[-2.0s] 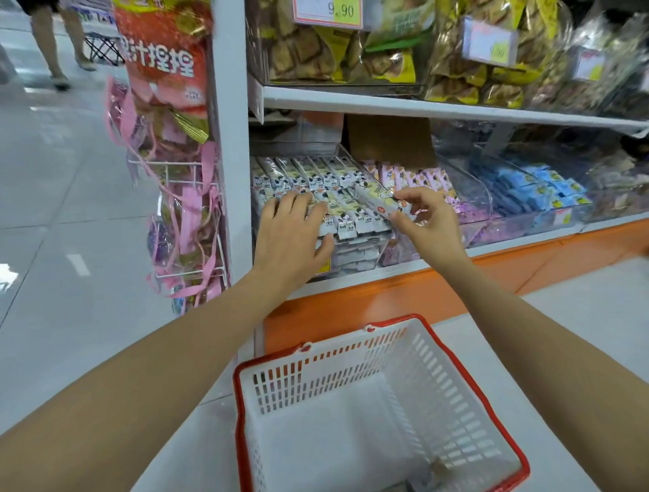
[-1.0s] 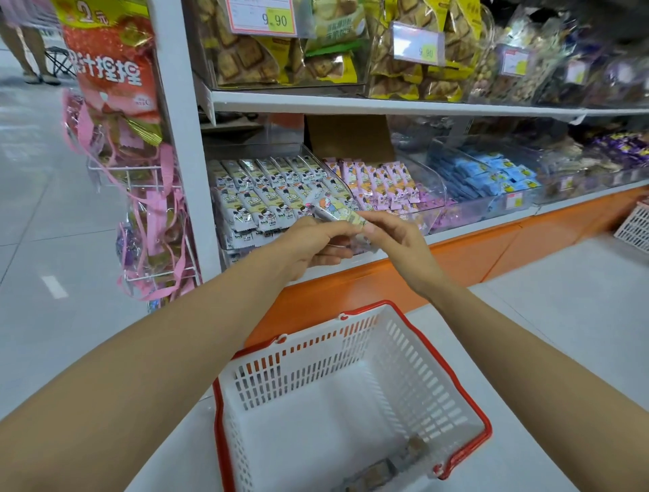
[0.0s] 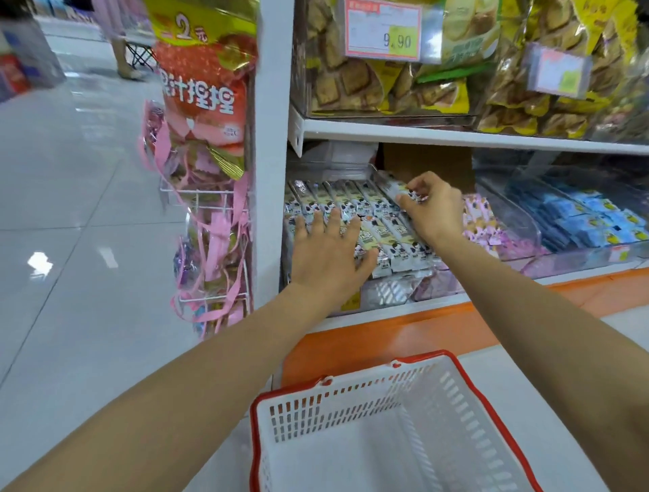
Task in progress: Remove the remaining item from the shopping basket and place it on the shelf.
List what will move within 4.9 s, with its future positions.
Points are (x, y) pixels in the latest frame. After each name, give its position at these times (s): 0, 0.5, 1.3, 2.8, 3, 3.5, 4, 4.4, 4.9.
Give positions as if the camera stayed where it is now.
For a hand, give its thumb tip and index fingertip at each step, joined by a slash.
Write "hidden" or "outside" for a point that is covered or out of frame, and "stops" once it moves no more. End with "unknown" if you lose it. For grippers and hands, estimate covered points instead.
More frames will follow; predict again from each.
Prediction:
white cow-print snack packet: hidden hidden hidden (381, 421) (374, 391) (405, 351) (440, 231) (398, 191) (378, 190)
left hand: (374, 246)/(355, 212) (375, 245)/(357, 213) (355, 404)/(361, 360) (382, 423)/(386, 410) (369, 400)/(374, 387) (391, 369)/(396, 354) (353, 277)/(353, 244) (351, 272)/(344, 244) (350, 268)/(343, 242)
right hand: (399, 192)/(409, 187) (406, 201)/(407, 192) (410, 438)/(409, 432) (409, 399)/(398, 406) (392, 424)/(394, 401) (422, 390)/(426, 363) (456, 266)/(464, 245) (400, 201)/(409, 185) (379, 198)/(387, 185)

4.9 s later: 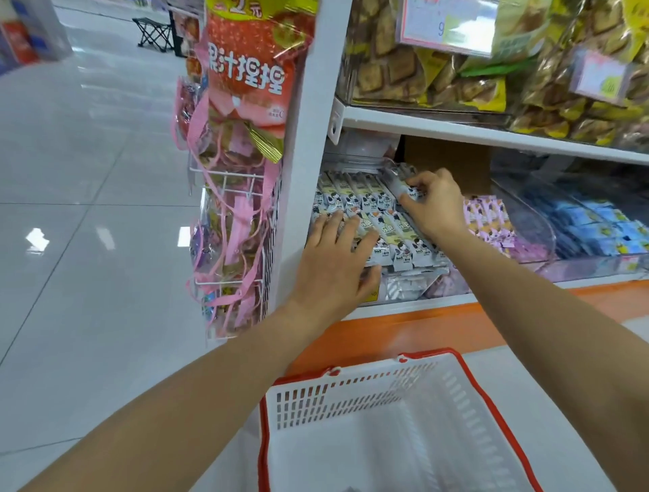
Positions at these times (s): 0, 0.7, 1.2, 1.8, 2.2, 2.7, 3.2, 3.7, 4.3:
white cow-print snack packet: outside outside outside outside outside (367, 410) (373, 374) (456, 331) (407, 197)
left hand: (373, 261)/(366, 234) (414, 322)/(423, 300) (351, 393)/(357, 350) (335, 397)/(348, 358) (332, 399)/(346, 360) (355, 403)/(361, 371) (371, 379)/(372, 370) (411, 342)/(406, 345) (366, 273)/(360, 233)
right hand: (401, 193)/(410, 181) (446, 272)/(441, 265) (388, 449)/(387, 443) outside/(348, 490) outside/(350, 484) (369, 405)/(373, 398) (386, 397)/(398, 365) (464, 350)/(477, 337) (410, 198)/(421, 193)

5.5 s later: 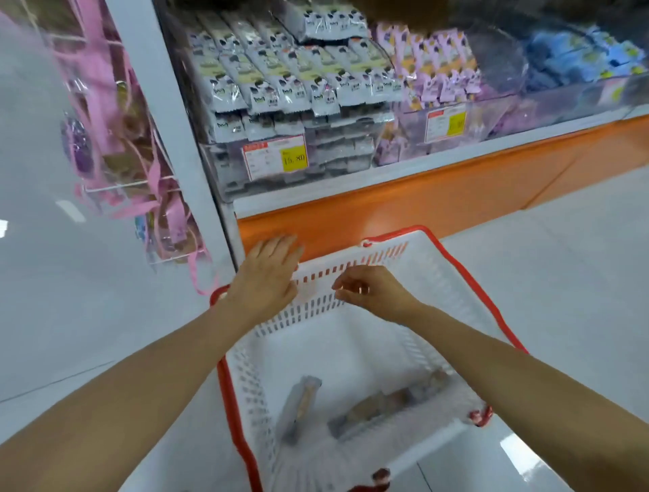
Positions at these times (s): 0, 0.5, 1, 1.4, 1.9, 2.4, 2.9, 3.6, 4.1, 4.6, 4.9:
white cow-print snack packet: (300, 409) (298, 410) (310, 363) (331, 294) (349, 202) (346, 15) (270, 1) (279, 20) stops
white cow-print snack packet: (358, 415) (358, 415) (358, 415) (358, 415) (358, 415) (358, 415) (358, 415) (358, 415) (358, 415) (357, 417) (348, 369)
left hand: (286, 291)/(294, 255) (282, 295)/(288, 254) (282, 294)/(289, 254) (321, 282)/(326, 262) (349, 216)/(364, 216) (271, 126)/(266, 64) (270, 141)/(262, 76) (303, 188)/(314, 144) (311, 296)/(316, 251) stops
right hand: (338, 293)/(337, 291) (312, 397)/(299, 383) (318, 362)/(308, 348) (339, 278)/(348, 259) (362, 238)/(372, 207) (373, 68)/(374, 38) (282, 7)/outside (340, 101)/(339, 103) (364, 356)/(363, 349) (369, 411)/(371, 398) (361, 360)/(362, 360)

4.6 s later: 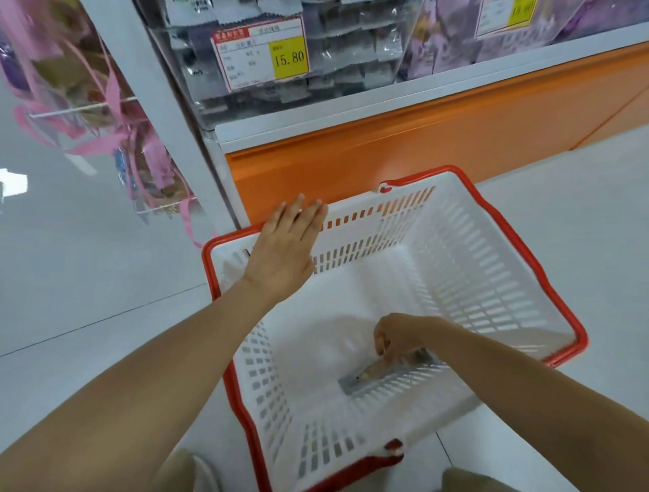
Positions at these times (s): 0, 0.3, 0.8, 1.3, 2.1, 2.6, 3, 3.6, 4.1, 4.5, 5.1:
white cow-print snack packet: (369, 374) (360, 327) (361, 255) (359, 141) outside outside outside stops
white cow-print snack packet: hidden hidden hidden hidden hidden hidden hidden hidden (440, 337) (385, 265) (382, 236)
left hand: (316, 251)/(321, 200) (319, 251)/(323, 199) (356, 258)/(356, 242) (352, 166)/(361, 155) (213, 60)/outside (202, 58)/outside (318, 153)/(345, 85) (338, 249)/(347, 201) (336, 249)/(347, 202) (356, 248)/(363, 217) (366, 237)/(367, 219)
right hand: (383, 370)/(385, 356) (375, 318)/(376, 318) (386, 225)/(377, 232) (380, 188)/(384, 153) outside outside (371, 28)/(370, 37) (426, 341)/(417, 328) (421, 340)/(421, 330) (407, 248)/(395, 242) (410, 249)/(402, 223)

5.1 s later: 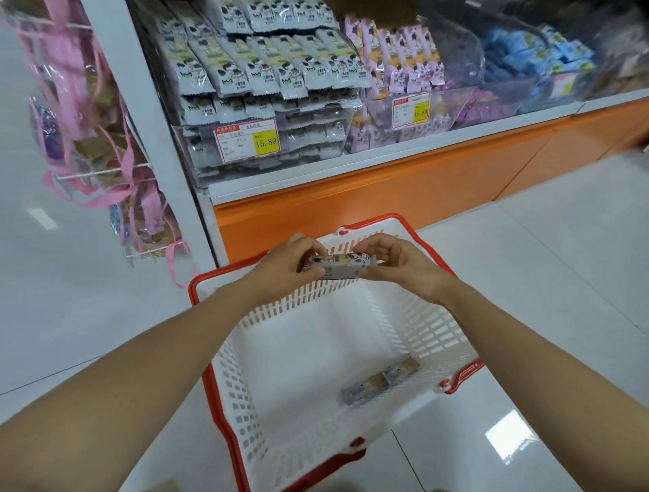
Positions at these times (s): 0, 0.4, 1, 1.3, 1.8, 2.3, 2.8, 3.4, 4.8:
white cow-print snack packet: (340, 266) (346, 183) outside (199, 3) (193, 5) stops
white cow-print snack packet: (401, 370) (401, 370) (401, 370) (401, 370) (401, 370) (401, 370) (401, 370) (400, 369) (321, 152)
left hand: (327, 267)/(328, 253) (322, 176)/(319, 161) (208, 136)/(193, 64) (200, 137)/(192, 63) (215, 152)/(205, 75) (299, 253)/(309, 224) (296, 282)/(293, 237) (295, 282)/(293, 238) (255, 176)/(260, 125)
right hand: (361, 275)/(355, 255) (371, 194)/(366, 168) outside outside (218, 19)/(212, 5) (355, 210)/(354, 215) (376, 359)/(372, 359) (397, 373)/(397, 361) (355, 166)/(351, 145)

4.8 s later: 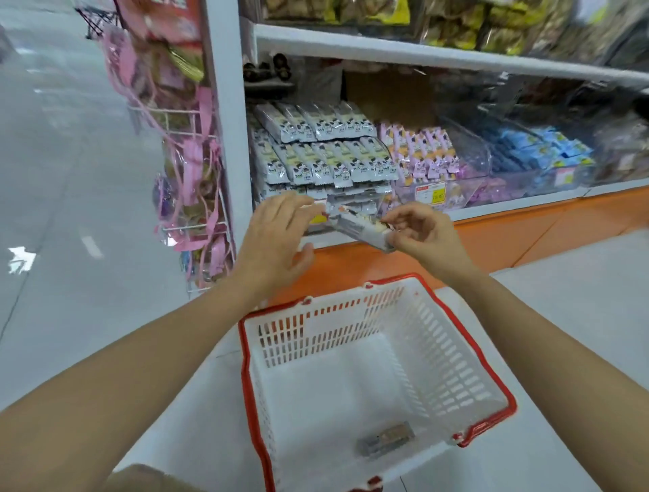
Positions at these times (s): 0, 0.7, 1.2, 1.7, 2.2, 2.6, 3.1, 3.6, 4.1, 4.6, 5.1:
white cow-print snack packet: (361, 228) (268, 124) stops
white cow-print snack packet: (385, 440) (385, 440) (385, 440) (385, 440) (385, 440) (386, 439) (360, 384) (356, 316) (353, 259) (315, 145) (367, 139)
left hand: (311, 241)/(318, 206) (257, 233)/(255, 168) (271, 241)/(289, 200) (329, 316)/(342, 279) (325, 327)/(335, 290) (324, 326)/(335, 289) (327, 329)/(335, 290) (353, 317)/(353, 305) (346, 261)/(348, 252) (263, 230)/(258, 171) (290, 217)/(299, 164)
right hand: (385, 239)/(383, 224) (265, 117)/(269, 113) (295, 134)/(294, 134) (371, 324)/(370, 324) (393, 423)/(391, 417) (401, 433)/(396, 425) (371, 376)/(370, 375) (377, 296)/(367, 303) (369, 283)/(372, 263) (340, 165)/(342, 151) (380, 155)/(389, 144)

